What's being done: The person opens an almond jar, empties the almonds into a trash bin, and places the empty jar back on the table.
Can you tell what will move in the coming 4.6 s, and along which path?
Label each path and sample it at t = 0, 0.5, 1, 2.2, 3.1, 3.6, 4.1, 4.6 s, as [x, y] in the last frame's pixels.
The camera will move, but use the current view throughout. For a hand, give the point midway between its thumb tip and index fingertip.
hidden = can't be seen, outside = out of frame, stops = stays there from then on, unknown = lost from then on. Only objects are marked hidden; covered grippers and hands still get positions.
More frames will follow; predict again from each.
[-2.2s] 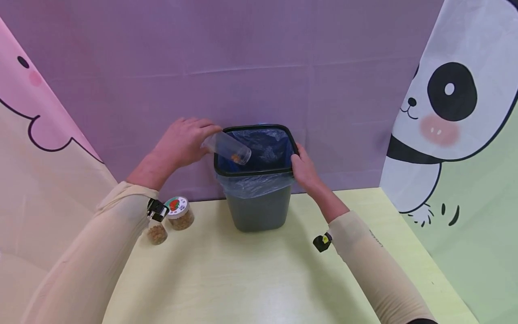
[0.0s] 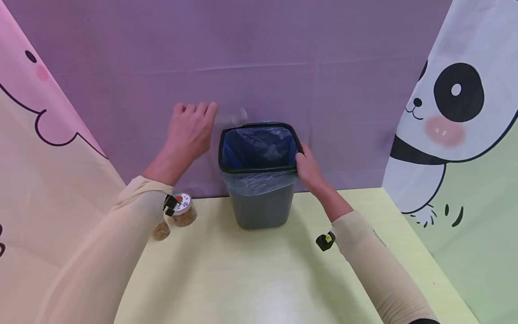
short clear plastic jar: [225, 120] [202, 122] [193, 125] [193, 181] [202, 219] [206, 224] stops
left hand: [204, 119] [180, 124] [187, 134] [197, 187] [202, 223] [204, 229] stops
right hand: [290, 147] [290, 147] [290, 147] [297, 148] [296, 222] [289, 240] [288, 243] [283, 258]

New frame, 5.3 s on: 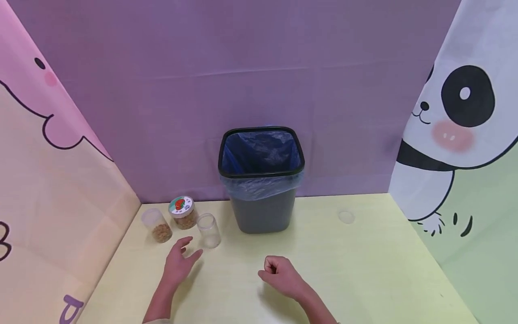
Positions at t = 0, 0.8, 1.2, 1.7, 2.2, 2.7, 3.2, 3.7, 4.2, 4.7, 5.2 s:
tall clear screw-top jar of almonds: [157, 226] [157, 226] [157, 226] [157, 225] [154, 225] [149, 223] [154, 229] [155, 231] [164, 234] [179, 235] [208, 239]
translucent screw cap: [151, 217] [151, 217] [151, 217] [153, 217] [151, 218] [146, 216] [152, 217] [156, 219] [170, 222] [186, 225] [217, 232]
left hand: [191, 241] [146, 236] [150, 232] [156, 224] [157, 226] [153, 223] [157, 230] [155, 232] [162, 234] [175, 237] [202, 238]
right hand: [258, 271] [229, 280] [240, 270] [257, 253] [276, 243] [285, 248] [291, 248] [293, 252] [299, 256] [301, 253] [296, 250]

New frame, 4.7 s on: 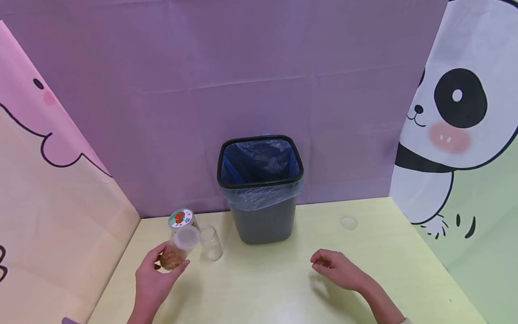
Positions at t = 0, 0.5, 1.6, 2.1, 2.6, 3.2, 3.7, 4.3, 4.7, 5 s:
tall clear screw-top jar of almonds: [179, 248] [209, 252] [239, 261] [243, 265] [249, 263] [260, 268] [264, 269] stops
translucent screw cap: [186, 238] [218, 244] [252, 256] [257, 259] [264, 258] [277, 262] [282, 264] [287, 263] stops
left hand: [175, 250] [202, 251] [231, 260] [234, 264] [239, 263] [248, 268] stops
right hand: [304, 262] [299, 259] [293, 258] [289, 258] [286, 257] [277, 258] [274, 265] [278, 262] stops

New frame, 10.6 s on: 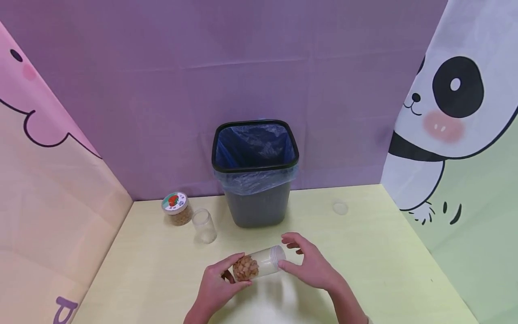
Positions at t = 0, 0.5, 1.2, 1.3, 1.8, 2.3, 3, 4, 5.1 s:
tall clear screw-top jar of almonds: [258, 264] [257, 264] [259, 264] [260, 265] [256, 262] [256, 255] [257, 252] [254, 260] [254, 265]
translucent screw cap: [278, 258] [278, 258] [280, 260] [280, 261] [274, 256] [275, 250] [276, 246] [285, 245] [323, 222]
left hand: [242, 266] [241, 266] [244, 267] [243, 266] [240, 264] [240, 257] [240, 253] [236, 263] [236, 268]
right hand: [273, 248] [273, 257] [273, 258] [272, 258] [271, 247] [270, 247] [270, 243] [278, 244] [315, 220]

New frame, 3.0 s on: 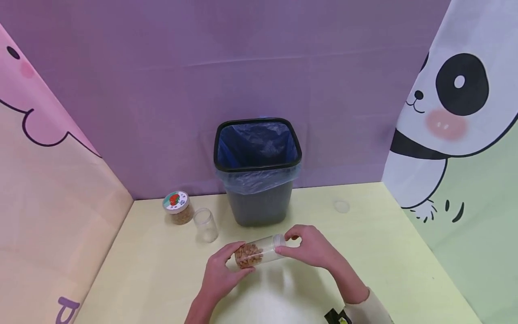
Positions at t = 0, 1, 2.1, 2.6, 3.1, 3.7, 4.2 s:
tall clear screw-top jar of almonds: [260, 251] [257, 260] [257, 265] [258, 266] [258, 269] stops
translucent screw cap: [280, 246] [289, 245] [326, 220] [346, 213] [356, 209] [359, 210] [361, 212]
left hand: [243, 253] [239, 263] [239, 267] [240, 269] [239, 272] stops
right hand: [273, 243] [281, 243] [317, 219] [338, 210] [348, 208] stops

